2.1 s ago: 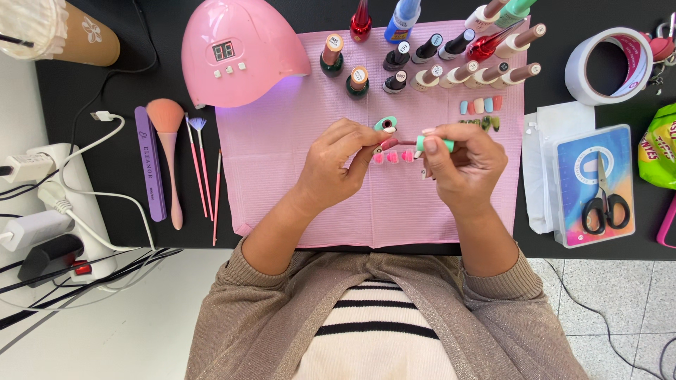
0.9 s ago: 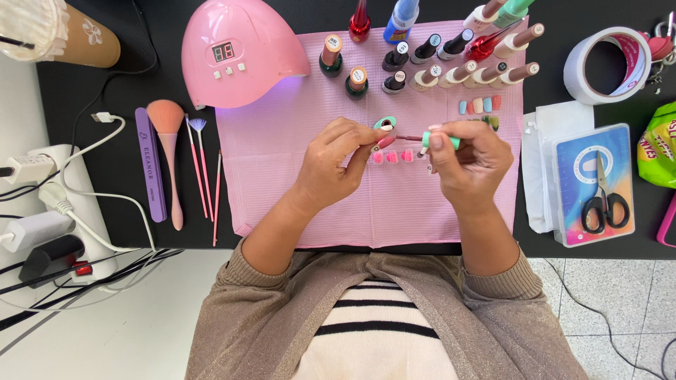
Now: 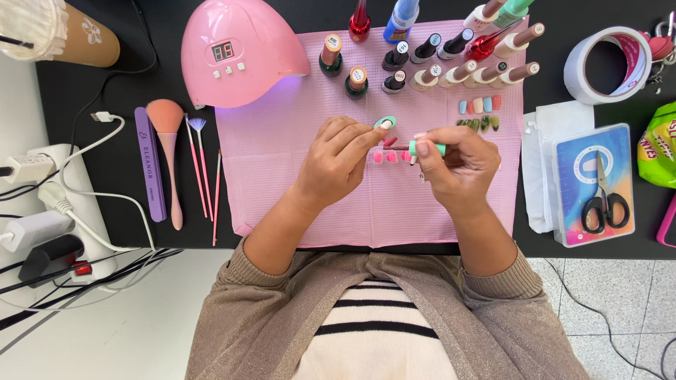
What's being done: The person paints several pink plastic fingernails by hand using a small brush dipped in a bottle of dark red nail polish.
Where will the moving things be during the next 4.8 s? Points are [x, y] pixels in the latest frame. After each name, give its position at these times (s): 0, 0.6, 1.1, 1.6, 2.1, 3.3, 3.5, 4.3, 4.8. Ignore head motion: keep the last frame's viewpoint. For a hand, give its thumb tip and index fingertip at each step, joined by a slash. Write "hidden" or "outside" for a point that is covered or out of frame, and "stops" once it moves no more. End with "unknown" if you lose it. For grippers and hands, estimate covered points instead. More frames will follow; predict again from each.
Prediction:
nail polish brush with mint green cap: [413, 148] [413, 152] [424, 149] [430, 144] [437, 138] [411, 148] [425, 140] [420, 147] [426, 142]
left hand: [370, 137]/[386, 133] [372, 139]/[387, 133] [368, 140]/[387, 135] [370, 140]/[387, 135] [369, 140]/[386, 135] [384, 145]/[394, 135] stops
right hand: [419, 141]/[423, 137] [417, 144]/[422, 141] [430, 139]/[434, 138] [442, 131]/[442, 132] [447, 125]/[447, 126] [417, 140]/[421, 136] [433, 130]/[435, 128] [428, 139]/[431, 135] [435, 134]/[436, 131]

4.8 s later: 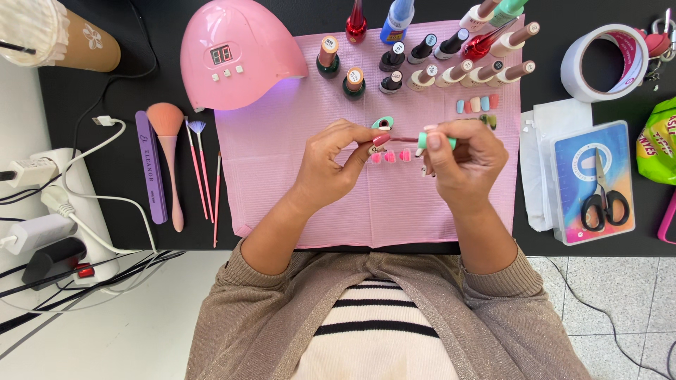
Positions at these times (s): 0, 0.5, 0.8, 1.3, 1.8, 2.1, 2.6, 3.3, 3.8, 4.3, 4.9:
nail polish brush with mint green cap: [423, 140] [426, 140] [405, 146] [410, 149] [426, 140] [406, 144] [407, 146] [412, 141] [407, 147] stops
right hand: [431, 132]/[432, 129] [435, 130]/[435, 128] [413, 140]/[415, 135] [417, 141]/[418, 137] [435, 129]/[435, 125] [412, 137]/[416, 133] [412, 138]/[418, 135] [418, 133]/[422, 130] [411, 139]/[416, 138] stops

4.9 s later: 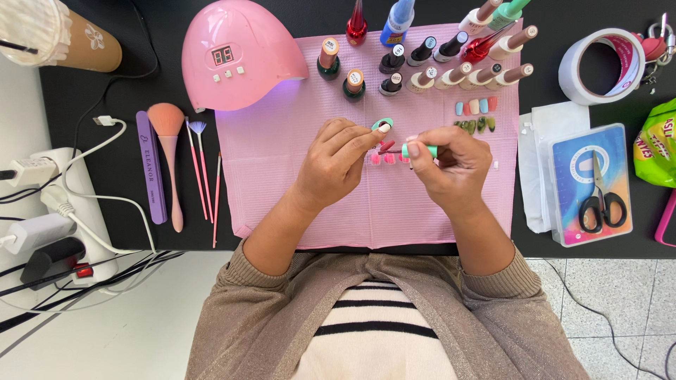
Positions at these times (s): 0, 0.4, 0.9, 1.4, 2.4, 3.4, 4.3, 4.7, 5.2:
nail polish brush with mint green cap: [406, 151] [412, 149] [426, 143] [428, 137] [420, 137] [415, 138] [406, 148] [424, 142] [428, 144]
left hand: [369, 139]/[384, 136] [368, 140]/[383, 137] [367, 138]/[384, 135] [367, 137]/[384, 134] [372, 139]/[381, 134] [372, 140]/[381, 135] [370, 138]/[382, 135] [371, 140]/[383, 136] [377, 151]/[383, 142]
right hand: [411, 143]/[416, 141] [418, 140]/[422, 137] [435, 132]/[440, 129] [435, 128]/[439, 127] [428, 130]/[430, 128] [426, 131]/[427, 128] [412, 142]/[418, 138] [433, 133]/[435, 130] [437, 137]/[440, 134]

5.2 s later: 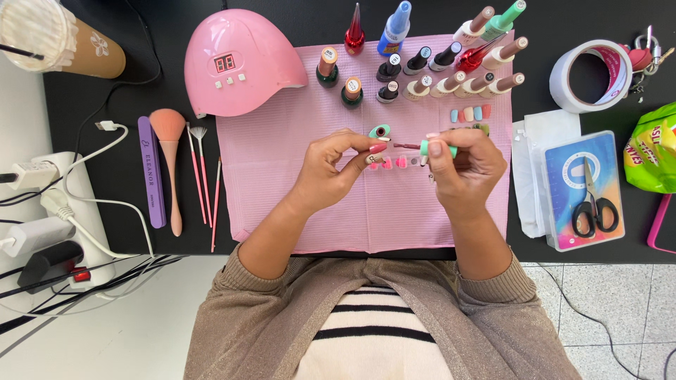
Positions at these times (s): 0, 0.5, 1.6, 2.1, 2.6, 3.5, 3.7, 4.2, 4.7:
nail polish brush with mint green cap: [425, 148] [410, 148] [423, 148] [426, 151] [424, 151] [429, 154] [417, 158] [407, 156] [407, 157]
dark red painted plastic fingernail: [377, 148] [376, 146] [380, 151] [380, 152] [380, 152] [385, 162] stops
right hand: [434, 141]/[436, 138] [411, 156]/[415, 147] [426, 152]/[428, 144] [426, 153]/[429, 148] [424, 156]/[427, 149] [430, 154]/[432, 150] [416, 160]/[420, 156] [406, 161]/[408, 158] [407, 161]/[409, 160]

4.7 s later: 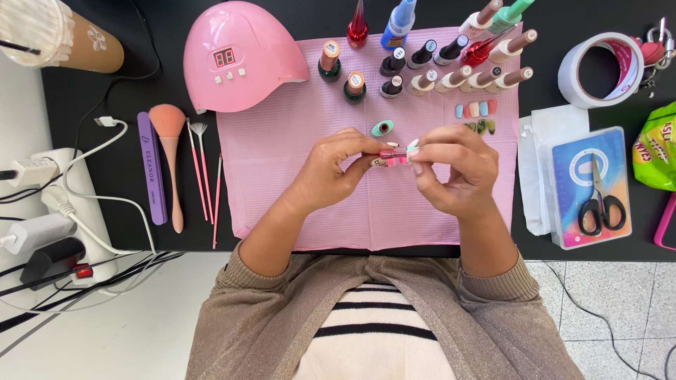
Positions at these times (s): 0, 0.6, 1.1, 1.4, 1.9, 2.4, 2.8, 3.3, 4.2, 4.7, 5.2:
nail polish brush with mint green cap: [411, 153] [411, 154] [428, 149] [428, 148] [419, 149] [419, 148] [423, 145] [424, 149] [413, 154] [426, 147] [434, 146]
left hand: [383, 158]/[394, 151] [380, 156]/[391, 147] [377, 155]/[388, 147] [376, 145]/[392, 144] [373, 145]/[392, 144] [372, 145]/[391, 144] [380, 151]/[391, 143] stops
right hand: [410, 158]/[413, 156] [409, 161]/[409, 161] [424, 157]/[425, 155] [427, 154]/[430, 150] [419, 152]/[420, 151] [417, 153]/[420, 152] [422, 152]/[424, 147] [420, 153]/[424, 152] [413, 161]/[412, 161] [424, 154]/[427, 150] [434, 149]/[437, 146]

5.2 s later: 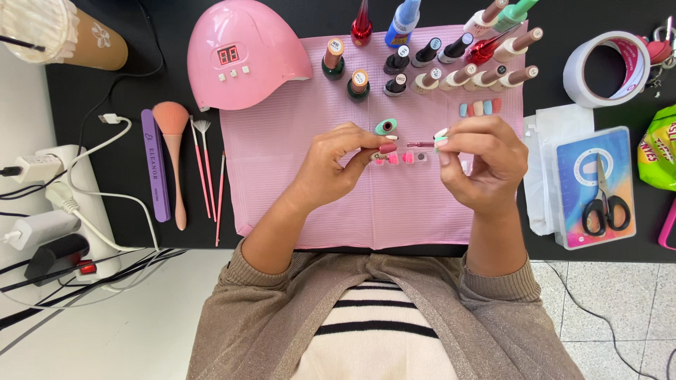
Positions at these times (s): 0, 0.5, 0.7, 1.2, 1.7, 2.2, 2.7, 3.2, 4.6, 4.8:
nail polish brush with mint green cap: [438, 144] [426, 146] [429, 144] [443, 148] [426, 151] [410, 153] [419, 153] [425, 148] [419, 134] [419, 133]
dark red painted plastic fingernail: [388, 148] [389, 148] [390, 149] [392, 155] [392, 156] [390, 153] [386, 146] [385, 146] [354, 188] [353, 186]
left hand: [383, 152]/[393, 142] [383, 150]/[394, 144] [383, 151]/[394, 145] [383, 149]/[395, 148] [384, 151]/[395, 150] [384, 156]/[394, 150] [382, 152]/[391, 145] [383, 152]/[392, 144] [360, 192]/[359, 185] [355, 192]/[358, 183]
right hand: [438, 147]/[441, 143] [426, 150]/[428, 150] [432, 149]/[432, 147] [443, 145]/[446, 144] [425, 155]/[428, 155] [412, 160]/[408, 161] [418, 163]/[416, 162] [424, 154]/[421, 156] [422, 133]/[421, 132] [424, 133]/[422, 132]

